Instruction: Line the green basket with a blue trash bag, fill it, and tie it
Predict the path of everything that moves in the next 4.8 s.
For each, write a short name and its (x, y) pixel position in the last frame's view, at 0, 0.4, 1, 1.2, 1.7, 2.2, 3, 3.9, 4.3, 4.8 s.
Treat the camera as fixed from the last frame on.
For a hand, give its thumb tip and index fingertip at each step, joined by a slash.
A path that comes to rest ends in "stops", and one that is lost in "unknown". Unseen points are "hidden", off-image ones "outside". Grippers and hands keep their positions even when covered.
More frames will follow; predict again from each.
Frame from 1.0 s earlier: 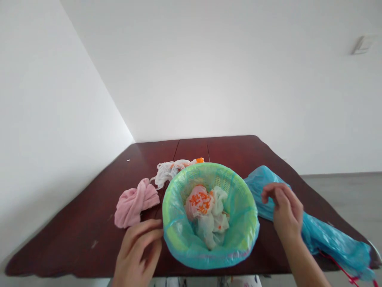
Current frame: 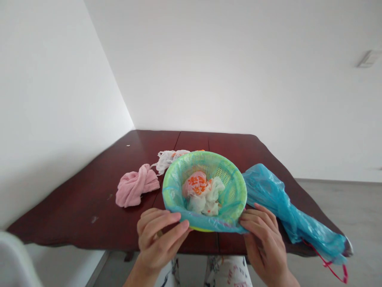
blue drawstring trash bag: (205, 206) (209, 200) (211, 199) (208, 194) (207, 181) (213, 192) (209, 197) (210, 203) (213, 216) (213, 210)
wad of white, pink and orange trash: (203, 192) (203, 192) (203, 192) (203, 192) (198, 199) (193, 199) hidden hidden hidden hidden
left hand: (182, 218)/(186, 225) (180, 217)/(179, 197) (174, 193)/(174, 185) (169, 179)/(169, 176) (168, 141)/(167, 139) (147, 177)/(142, 186) (98, 143)/(126, 145) (255, 149)/(218, 69) (274, 179)/(230, 93) (237, 132)/(239, 155)
right hand: (248, 229)/(239, 228) (249, 204)/(245, 203) (239, 204)/(239, 197) (245, 187)/(244, 188) (252, 145)/(245, 146) (280, 186)/(284, 177) (279, 169)/(276, 189) (230, 98)/(221, 107) (229, 73)/(216, 109) (232, 120)/(225, 126)

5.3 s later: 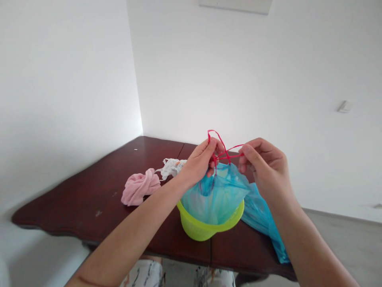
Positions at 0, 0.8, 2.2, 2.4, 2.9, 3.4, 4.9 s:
blue drawstring trash bag: (215, 195) (203, 199) (233, 211) (226, 207) (214, 197) (200, 195) (225, 162)
left hand: (222, 137)/(222, 152) (207, 134)/(209, 150) (231, 211)/(219, 216) (218, 204)/(224, 201) (171, 220)/(185, 214) (182, 209)/(195, 208) (171, 195)/(172, 192)
right hand: (241, 143)/(243, 155) (213, 181)/(208, 181) (227, 166)/(228, 177) (245, 156)/(242, 168) (247, 172)/(249, 184) (199, 224)/(188, 199) (219, 170)/(217, 157)

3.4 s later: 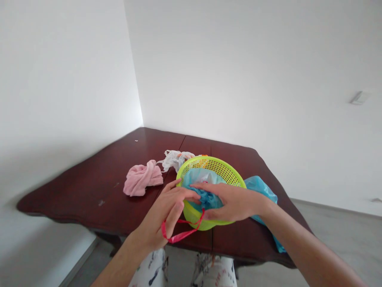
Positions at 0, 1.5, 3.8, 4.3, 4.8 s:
green plastic basket: (210, 187) (210, 187) (217, 198) (216, 195) (213, 192)
blue drawstring trash bag: (203, 188) (228, 155) (231, 157) stops
pink towel: (143, 178) (143, 178) (203, 183) (201, 188) (198, 193)
left hand: (185, 203)/(199, 201) (173, 187)/(174, 183) (207, 225)/(187, 192) (215, 220)/(193, 188) (210, 215)/(190, 188)
right hand: (203, 217)/(191, 193) (221, 162)/(220, 150) (199, 194)/(195, 196) unknown

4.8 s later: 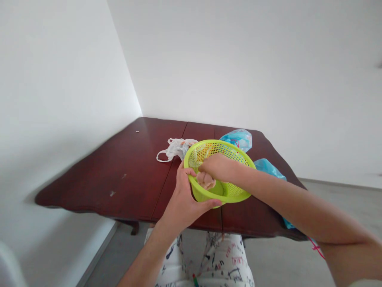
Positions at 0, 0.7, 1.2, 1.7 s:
green plastic basket: (221, 177) (213, 173) stops
blue drawstring trash bag: (270, 172) (270, 172) (270, 172) (280, 194)
pink towel: (205, 180) (207, 175) (116, 147) (143, 166)
left hand: (219, 201)/(197, 175) (212, 195)/(207, 162) (151, 152)/(138, 151) (151, 176)/(148, 164)
right hand: (202, 174)/(205, 176) (201, 182)/(189, 191) (272, 186)/(282, 170) (271, 203)/(280, 196)

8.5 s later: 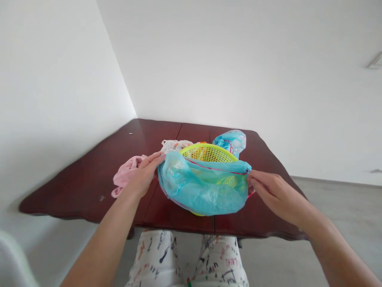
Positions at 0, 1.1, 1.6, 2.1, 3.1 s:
blue drawstring trash bag: (204, 183) (211, 172) (209, 169) (208, 170) (208, 173)
right hand: (248, 180)/(255, 192) (230, 158)/(223, 153) (232, 154)/(222, 155) unknown

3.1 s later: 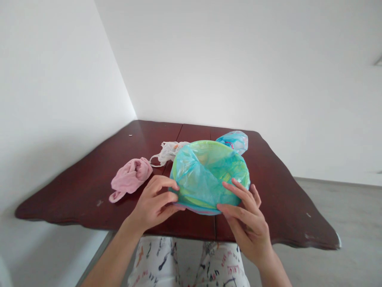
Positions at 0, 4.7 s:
blue drawstring trash bag: (209, 177) (207, 188)
crumpled white and orange plastic bag: (171, 151) (202, 181)
left hand: (182, 204)/(175, 203) (216, 187)/(218, 182)
right hand: (228, 208)/(216, 210) (236, 165)/(238, 173)

